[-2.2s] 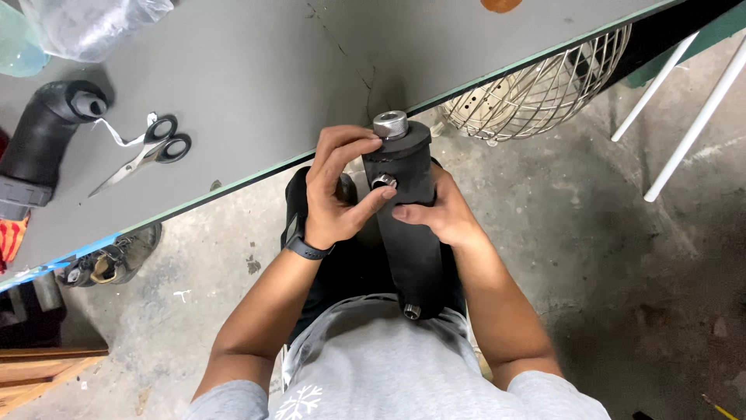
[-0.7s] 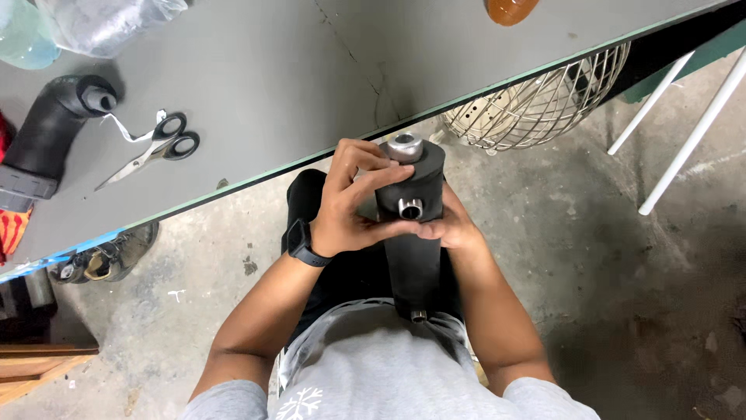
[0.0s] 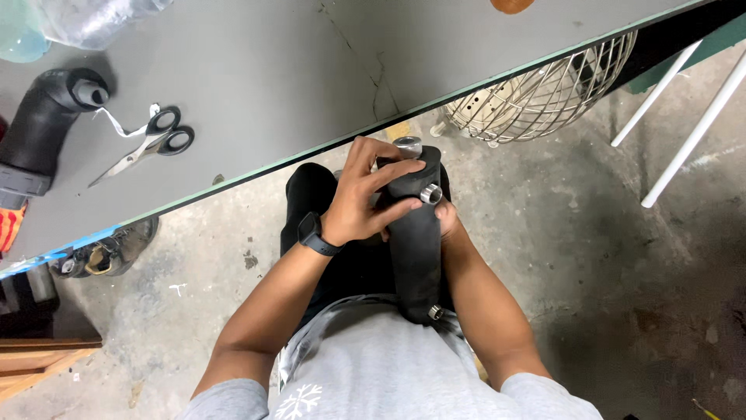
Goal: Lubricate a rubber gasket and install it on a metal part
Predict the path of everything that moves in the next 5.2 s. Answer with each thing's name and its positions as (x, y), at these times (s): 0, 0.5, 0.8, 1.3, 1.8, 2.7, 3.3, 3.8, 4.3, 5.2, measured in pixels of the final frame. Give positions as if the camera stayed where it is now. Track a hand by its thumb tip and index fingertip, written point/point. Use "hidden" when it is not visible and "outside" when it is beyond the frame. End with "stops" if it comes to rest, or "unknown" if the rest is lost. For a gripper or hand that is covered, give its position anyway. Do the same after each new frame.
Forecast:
black foam-covered metal cylinder: (414, 233) (413, 229) (416, 230) (418, 231) (419, 231) (426, 235) (431, 238) (434, 239) stops
left hand: (425, 199)/(424, 160) (422, 189)/(419, 150) (424, 190)/(422, 153) (417, 186)/(415, 156) (410, 197)/(410, 160) (416, 207)/(417, 165) (430, 226)/(432, 172) (435, 224)/(427, 168) (438, 239)/(434, 181) (443, 231)/(444, 180)
right hand: (444, 190)/(403, 157) (438, 196)/(444, 136) (409, 209)/(433, 145) (408, 196)/(437, 152) (412, 195)/(438, 155) (431, 204)/(443, 172) (432, 206)/(455, 174) (437, 206)/(458, 174) (439, 211)/(450, 180) (441, 214)/(454, 182)

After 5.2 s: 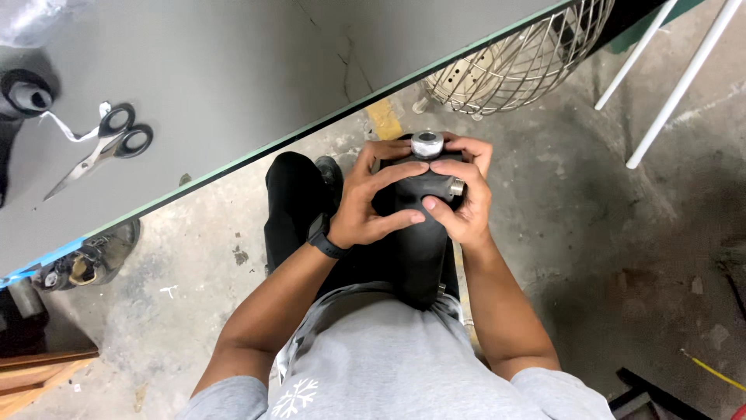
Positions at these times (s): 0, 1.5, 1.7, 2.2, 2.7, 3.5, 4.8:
black foam-covered metal cylinder: (421, 226) (428, 221) (426, 219) (421, 218) (419, 212) (415, 221) (396, 217)
left hand: (426, 216)/(423, 162) (425, 197)/(416, 143) (424, 174)/(416, 135) (425, 119)/(424, 106) (419, 108)/(426, 95) (392, 133)/(406, 111) (335, 149)/(372, 118)
right hand: (423, 198)/(434, 163) (436, 185)/(447, 143) (425, 181)/(442, 144) (412, 174)/(429, 136) (403, 177)/(430, 130) (403, 193)/(420, 151) (384, 243)/(388, 187)

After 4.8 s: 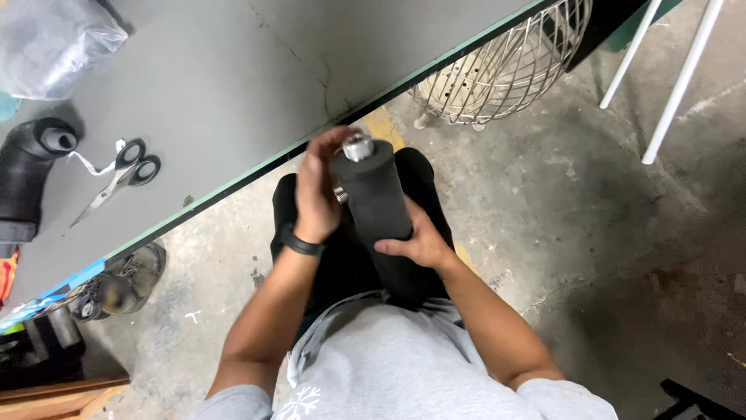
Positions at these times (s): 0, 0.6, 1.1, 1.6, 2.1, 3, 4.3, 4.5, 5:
black foam-covered metal cylinder: (381, 222) (384, 210) (399, 208) (392, 207) (378, 245) (369, 231) (358, 174) (353, 165) (354, 162)
left hand: (311, 160)/(349, 131) (324, 124)/(338, 107) (318, 155)/(325, 140) (302, 167)/(325, 145) (307, 201)/(334, 169) (311, 240)/(337, 200) (271, 167)/(289, 133) (326, 183)/(293, 106) (335, 166)/(310, 95)
right hand: (375, 248)/(376, 196) (365, 243)/(392, 177) (393, 243)/(408, 165) (383, 243)/(405, 162) (390, 272)/(360, 209) (405, 271)/(378, 203) (365, 220)/(382, 137) (356, 211)/(380, 131) (357, 205)/(376, 125)

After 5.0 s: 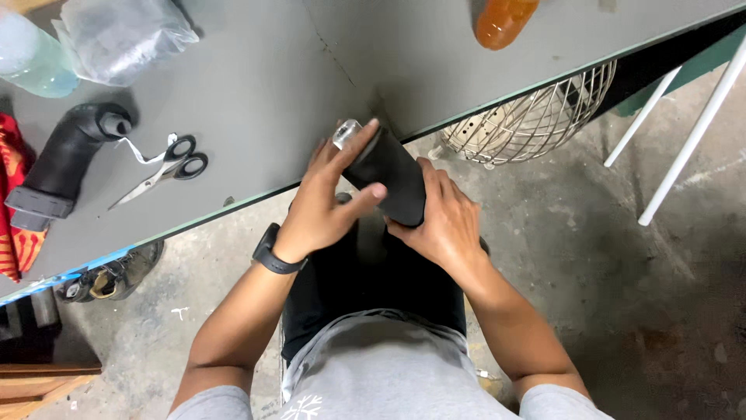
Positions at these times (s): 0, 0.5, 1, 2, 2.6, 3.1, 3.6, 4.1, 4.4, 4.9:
black foam-covered metal cylinder: (397, 189) (452, 195) (458, 191) (459, 182) (454, 186) (457, 182) (458, 183) (464, 184) stops
left hand: (387, 192)/(374, 124) (487, 243)/(491, 171) (483, 231)/(488, 174) (460, 193)/(473, 167) (469, 204)/(482, 167) (457, 182)/(456, 137) (460, 142)/(479, 117) (485, 167)/(491, 117) (473, 147)/(487, 109) (462, 138)/(487, 112)
right hand: (388, 228)/(419, 157) (411, 217)/(472, 167) (472, 230)/(479, 180) (484, 196)/(480, 175) (500, 164)/(487, 145) (486, 153)/(472, 113) (504, 149)/(479, 114) (488, 173)/(491, 116) (500, 159)/(492, 110) (509, 155)/(493, 112)

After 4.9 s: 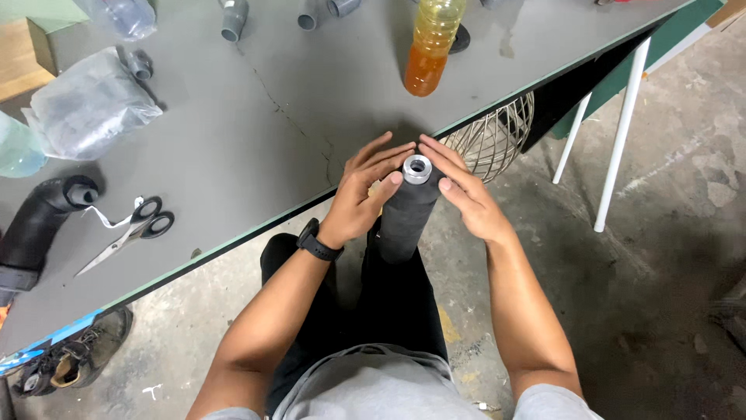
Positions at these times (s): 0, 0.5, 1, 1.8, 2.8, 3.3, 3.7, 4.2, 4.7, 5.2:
black foam-covered metal cylinder: (407, 210) (410, 207) (411, 207) (416, 207) (410, 245) (410, 266) (394, 272) (312, 236) (228, 242) (381, 248)
left hand: (396, 170)/(414, 147) (415, 188)/(407, 144) (422, 202)/(408, 172) (417, 184)/(417, 173) (393, 173)/(404, 160) (377, 193)/(383, 163) (357, 190)/(357, 165) (335, 284)/(315, 234) (286, 270)/(269, 207) (394, 312)/(408, 301)
right hand: (439, 180)/(420, 146) (444, 181)/(435, 167) (428, 190)/(434, 187) (438, 181)/(433, 147) (415, 247)/(392, 208) (442, 252)/(372, 246) (426, 243)/(359, 253) (307, 229)/(323, 169) (351, 295)/(390, 190) (380, 282)/(455, 197)

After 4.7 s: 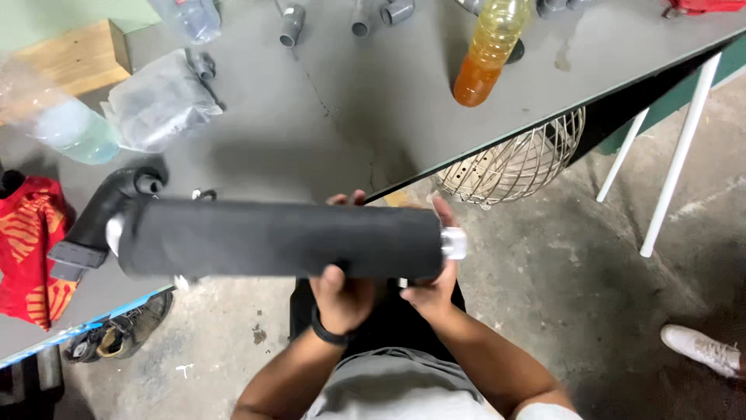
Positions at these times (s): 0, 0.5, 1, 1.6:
black foam-covered metal cylinder: (283, 238) (427, 255) (350, 251) (339, 265)
left hand: (337, 270)/(322, 207) (434, 320)/(447, 311) (377, 283)/(335, 231) (372, 285)/(364, 236)
right hand: (394, 299)/(437, 197) (428, 289)/(513, 211) (357, 317)/(367, 197) (318, 318)/(318, 231)

